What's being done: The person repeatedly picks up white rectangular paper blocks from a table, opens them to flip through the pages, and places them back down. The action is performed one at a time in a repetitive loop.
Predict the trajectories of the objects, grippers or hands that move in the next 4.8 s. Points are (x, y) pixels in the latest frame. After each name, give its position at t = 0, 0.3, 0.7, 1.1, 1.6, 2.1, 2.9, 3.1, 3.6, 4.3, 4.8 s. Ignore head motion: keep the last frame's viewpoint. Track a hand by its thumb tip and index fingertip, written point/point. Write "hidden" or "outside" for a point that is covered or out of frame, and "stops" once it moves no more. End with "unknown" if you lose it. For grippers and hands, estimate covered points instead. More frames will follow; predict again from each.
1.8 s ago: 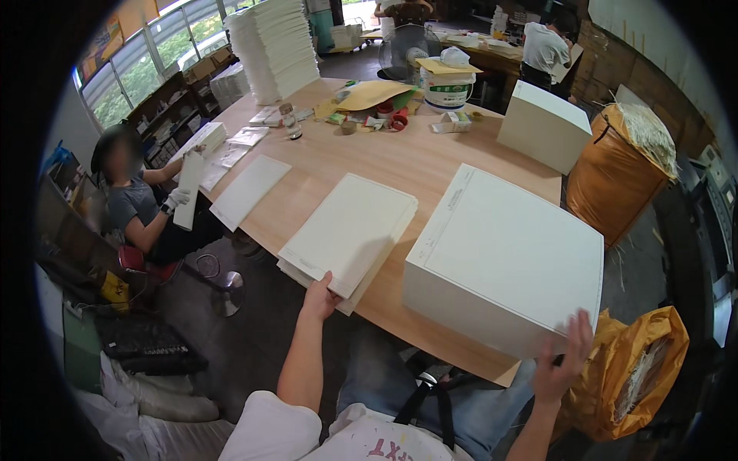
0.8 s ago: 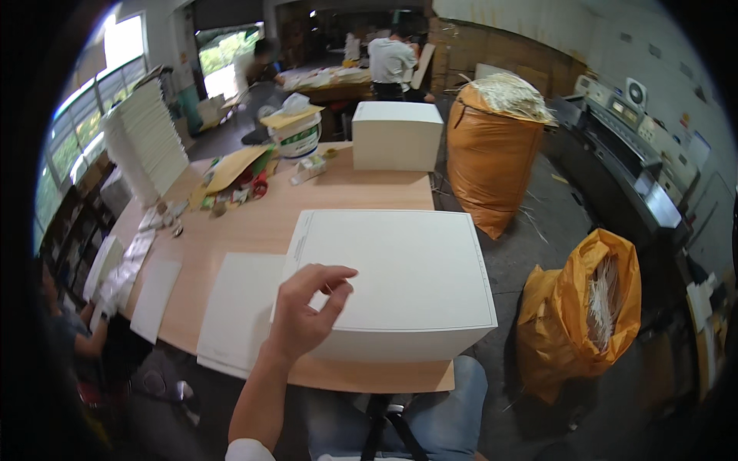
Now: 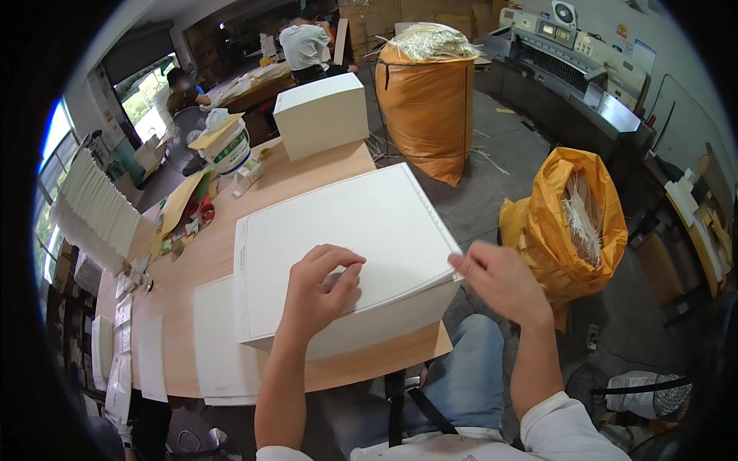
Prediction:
bundle of white printed sheets: (340, 244) (334, 241) (333, 240) (329, 233) (324, 233) (321, 236) (323, 235) (324, 237) (338, 246) (346, 282) (198, 316)
left hand: (356, 268)/(359, 260) (358, 275)/(360, 263) (380, 308)/(369, 261) (367, 280)/(364, 240) (367, 276)/(362, 239) (376, 301)/(371, 255) (376, 301)/(373, 254) (376, 301)/(374, 250) (289, 308)/(289, 276) (299, 349)/(319, 339) (209, 400)/(202, 385)
right hand: (451, 258)/(478, 273) (432, 223)/(447, 254) (436, 212)/(447, 245) (425, 212)/(439, 243) (427, 208)/(440, 241) (435, 202)/(438, 238) (457, 200)/(456, 241) (421, 275)/(441, 269) (390, 329)/(401, 297) (400, 308)/(409, 275) (399, 301)/(407, 266)

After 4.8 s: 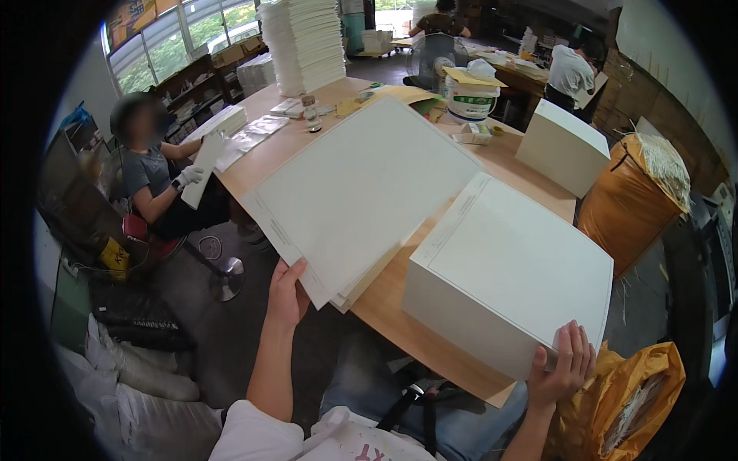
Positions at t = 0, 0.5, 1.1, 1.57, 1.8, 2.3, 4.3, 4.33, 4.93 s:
bundle of white printed sheets: (360, 194) (351, 234) (355, 238) (351, 229) (346, 225) (285, 182) (281, 174) stops
bundle of white printed sheets: (517, 263) (517, 263) (517, 263) (517, 263) (517, 263) (517, 263) (558, 267) (558, 267) (560, 261)
left hand: (303, 260)/(309, 242) (319, 276)/(321, 268) (305, 270)/(295, 270) (388, 263)/(375, 229) (381, 264)/(367, 232) (327, 204)/(306, 183) (535, 336)/(566, 294) (537, 331)/(567, 291) (535, 334)/(565, 307)
right hand: (540, 347)/(563, 329) (545, 347)/(566, 330) (575, 394)/(584, 388) (509, 381)/(518, 382) (510, 385)/(518, 385) (505, 397)/(517, 396) (628, 314)/(615, 342) stops

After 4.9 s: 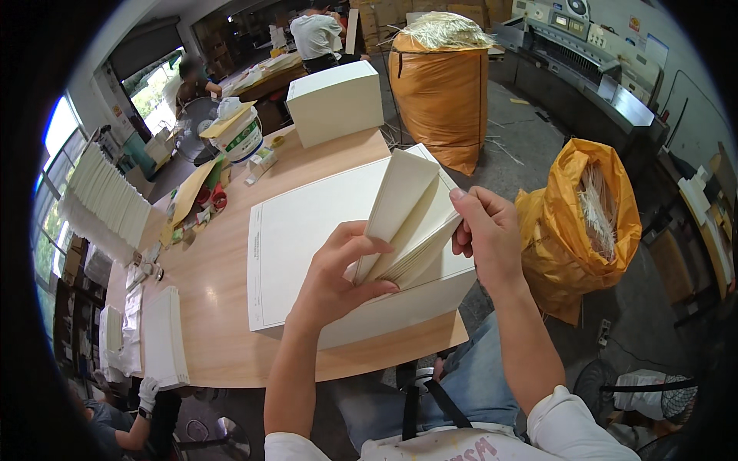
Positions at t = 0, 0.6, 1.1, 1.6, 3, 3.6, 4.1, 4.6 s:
bundle of white printed sheets: (349, 219) (347, 219) (350, 218) (352, 219) (312, 288) (248, 331) (249, 333) (240, 333)
left hand: (394, 288)/(391, 248) (394, 283)/(397, 240) (397, 284)/(403, 244) (394, 287)/(395, 241) (270, 376)/(268, 354) (260, 376)/(257, 369) (257, 378)/(265, 371) (263, 325)/(258, 306)
right hand: (454, 187)/(467, 225) (453, 187)/(468, 219) (453, 187)/(467, 221) (427, 282)/(441, 270) (409, 296)/(408, 271) (416, 290)/(414, 264) (416, 288)/(412, 261) (413, 294)/(409, 266)

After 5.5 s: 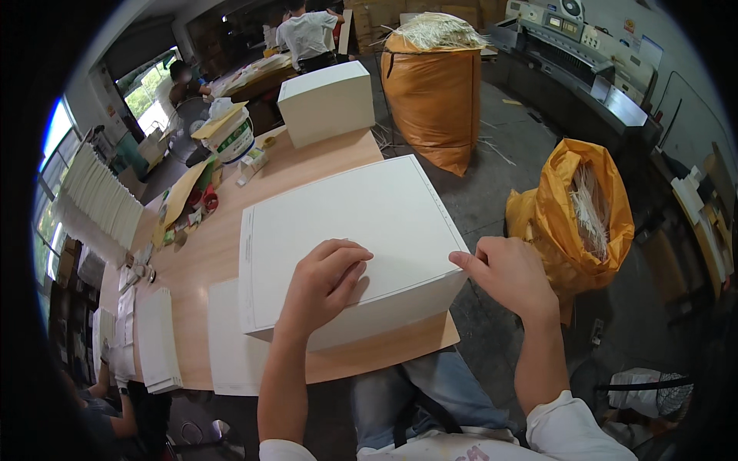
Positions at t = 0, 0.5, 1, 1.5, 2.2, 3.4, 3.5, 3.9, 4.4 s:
bundle of white printed sheets: (346, 233) (348, 229) (346, 225) (341, 227) (340, 226) (359, 226) (361, 225) (363, 244) (360, 273)
left hand: (362, 268)/(367, 258) (368, 271)/(372, 257) (380, 304)/(375, 249) (369, 287)/(375, 258) (374, 293)/(379, 252) (376, 302)/(401, 269) (359, 296)/(383, 265) (264, 340)/(257, 334) (277, 350)/(293, 329)
right hand: (455, 257)/(485, 273) (441, 227)/(466, 250) (449, 198)/(456, 229) (441, 193)/(450, 225) (445, 192)/(451, 224) (387, 319)/(389, 281) (386, 323)/(388, 285) (390, 309)/(395, 287) (401, 308)/(398, 285)

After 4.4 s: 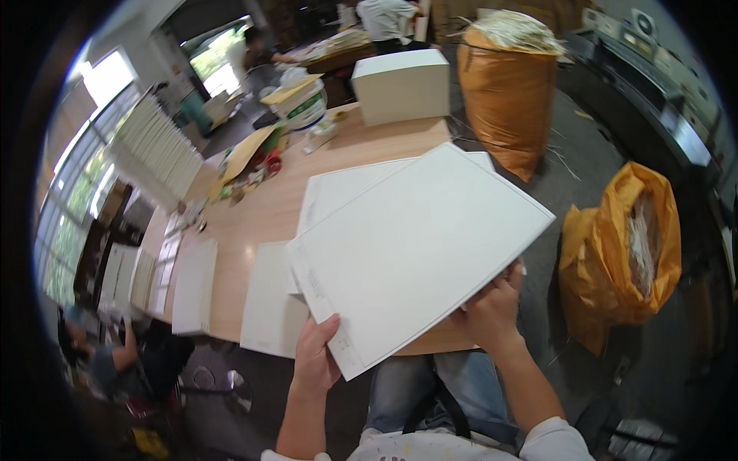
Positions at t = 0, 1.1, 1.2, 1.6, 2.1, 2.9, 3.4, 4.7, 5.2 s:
bundle of white printed sheets: (415, 256) (277, 292) (277, 292) (278, 291) (270, 295) stops
left hand: (315, 314)/(336, 298) (279, 334)/(284, 327) (280, 334)/(285, 327) (279, 331)/(286, 325) (262, 288)/(266, 292) (432, 258)/(433, 241) (431, 276)/(438, 230) (431, 265)/(443, 227) (433, 279)/(444, 238)

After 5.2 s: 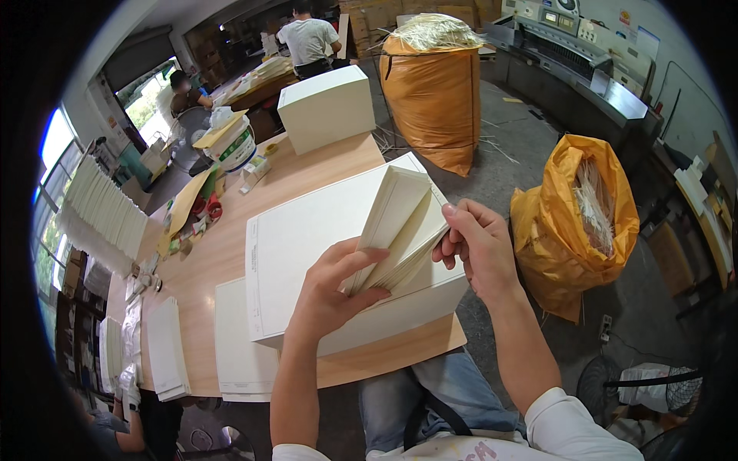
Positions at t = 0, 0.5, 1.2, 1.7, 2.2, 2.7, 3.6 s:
bundle of white printed sheets: (344, 233) (347, 234) (358, 267) (356, 275) (209, 312) (246, 339) (237, 342)
left hand: (386, 297)/(386, 255) (389, 303)/(412, 273) (294, 368)/(290, 367) (290, 356)/(297, 337) (221, 393)/(215, 378) (257, 386)/(256, 378) (233, 350)/(229, 341)
right hand: (449, 204)/(456, 236) (397, 325)/(394, 290) (403, 309)/(408, 291) (407, 307)/(410, 286) (412, 297)/(407, 275) (415, 296)/(412, 273) (476, 256)/(470, 248)

